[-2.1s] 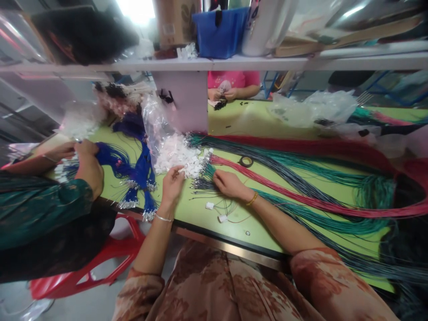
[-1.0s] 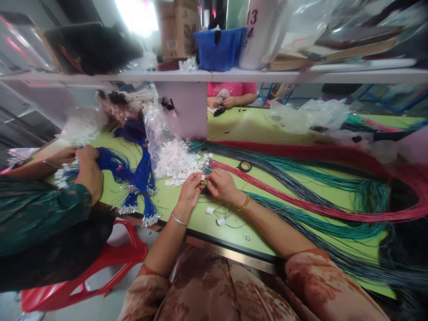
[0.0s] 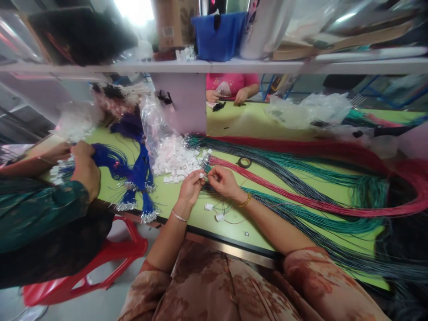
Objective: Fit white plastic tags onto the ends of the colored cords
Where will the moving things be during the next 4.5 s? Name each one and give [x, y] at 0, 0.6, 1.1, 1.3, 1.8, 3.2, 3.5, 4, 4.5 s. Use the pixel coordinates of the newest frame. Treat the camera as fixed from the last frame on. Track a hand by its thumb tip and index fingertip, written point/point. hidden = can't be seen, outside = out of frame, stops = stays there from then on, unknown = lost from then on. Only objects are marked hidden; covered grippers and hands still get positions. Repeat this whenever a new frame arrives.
right hand: [210, 178]/[211, 180] [208, 180]/[210, 184] [213, 172]/[213, 173] [213, 172]/[214, 174] [217, 166]/[218, 168] [210, 180]/[213, 182] [211, 179]/[214, 183] [214, 155]/[214, 156] [213, 171]/[214, 172]

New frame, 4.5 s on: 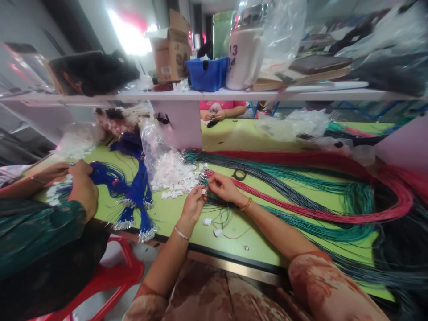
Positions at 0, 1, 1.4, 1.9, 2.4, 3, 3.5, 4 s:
white plastic tag: [204, 192] [206, 194] [208, 198] [210, 197] [214, 189] [219, 191] [214, 198] [216, 201]
left hand: [203, 189]/[203, 187] [209, 192]/[207, 191] [211, 194]/[207, 194] [214, 198]/[215, 197] [218, 186]/[216, 188] [220, 190]/[221, 193] [221, 194]/[219, 198] [215, 200]/[216, 205]
right hand: [210, 185]/[211, 186] [212, 193]/[214, 197] [217, 185]/[218, 188] [233, 170]/[234, 176] [219, 190]/[222, 197] [221, 181]/[224, 184] [220, 186]/[225, 178] [222, 197]/[223, 210]

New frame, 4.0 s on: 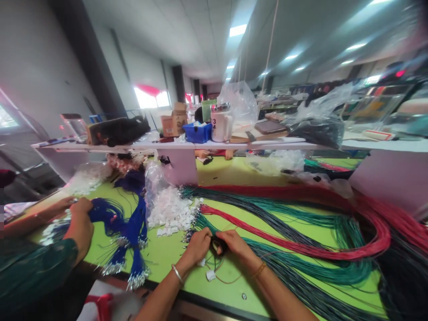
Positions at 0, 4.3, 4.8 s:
white plastic tag: [210, 236] [206, 272] [206, 272]
right hand: [215, 232]/[217, 246] [238, 212]/[238, 205] [202, 248]/[200, 247]

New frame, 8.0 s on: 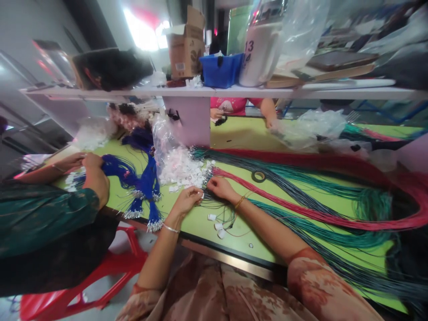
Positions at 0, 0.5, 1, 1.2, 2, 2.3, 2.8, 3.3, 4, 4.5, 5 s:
white plastic tag: [202, 194] [210, 187] [209, 185] [210, 185] [212, 185] [209, 186] [210, 186] [209, 186] [209, 186] [213, 187] [252, 234]
left hand: [204, 195]/[203, 193] [210, 186]/[209, 183] [209, 185]/[208, 183] [210, 186]/[208, 183] [211, 185]/[211, 182] [209, 185]/[209, 182] [209, 185]/[210, 183] [207, 184]/[206, 184] [208, 184]/[207, 184] [212, 185]/[210, 186] [256, 248]/[260, 247]
right hand: [209, 186]/[210, 188] [215, 186]/[217, 188] [218, 187]/[219, 190] [218, 186]/[220, 189] [221, 173]/[221, 174] [223, 172]/[224, 173] [225, 168]/[225, 171] [215, 181]/[216, 182] [217, 189]/[217, 189] [217, 190]/[217, 192] [210, 203]/[211, 205]

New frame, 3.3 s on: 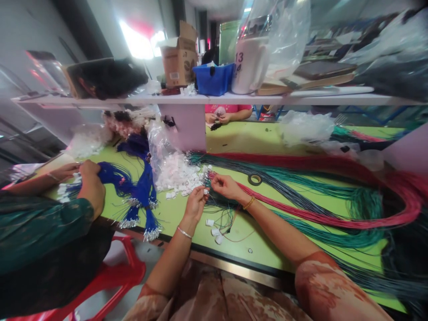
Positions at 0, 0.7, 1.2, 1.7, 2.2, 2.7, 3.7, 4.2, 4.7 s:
white plastic tag: [206, 192] [206, 191] [210, 193] [251, 240] [231, 238] stops
white plastic tag: hidden hidden hidden hidden hidden [188, 192] [204, 191] [204, 194] [202, 194]
left hand: [205, 190]/[204, 189] [205, 189]/[205, 189] [210, 190]/[208, 192] [256, 254]/[259, 253] [185, 194]/[187, 194] [187, 198]/[191, 195] [205, 192]/[202, 190] [207, 195]/[202, 195] [204, 192]/[201, 192]
right hand: [213, 186]/[214, 188] [215, 194]/[215, 195] [215, 196]/[215, 197] [208, 209]/[209, 210] [205, 211]/[206, 212] [206, 203]/[207, 205] [210, 194]/[212, 197] [209, 195]/[211, 199] [215, 187]/[215, 190]

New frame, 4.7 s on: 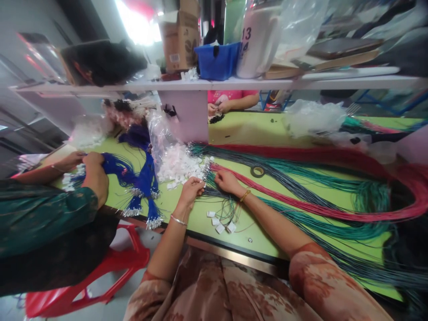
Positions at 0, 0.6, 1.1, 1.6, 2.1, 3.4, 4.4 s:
right hand: [217, 179]/[217, 181] [216, 173]/[215, 173] [213, 181]/[215, 185] [212, 186]/[215, 189] [213, 177]/[214, 181] [225, 161]/[224, 163] [212, 184]/[217, 189]

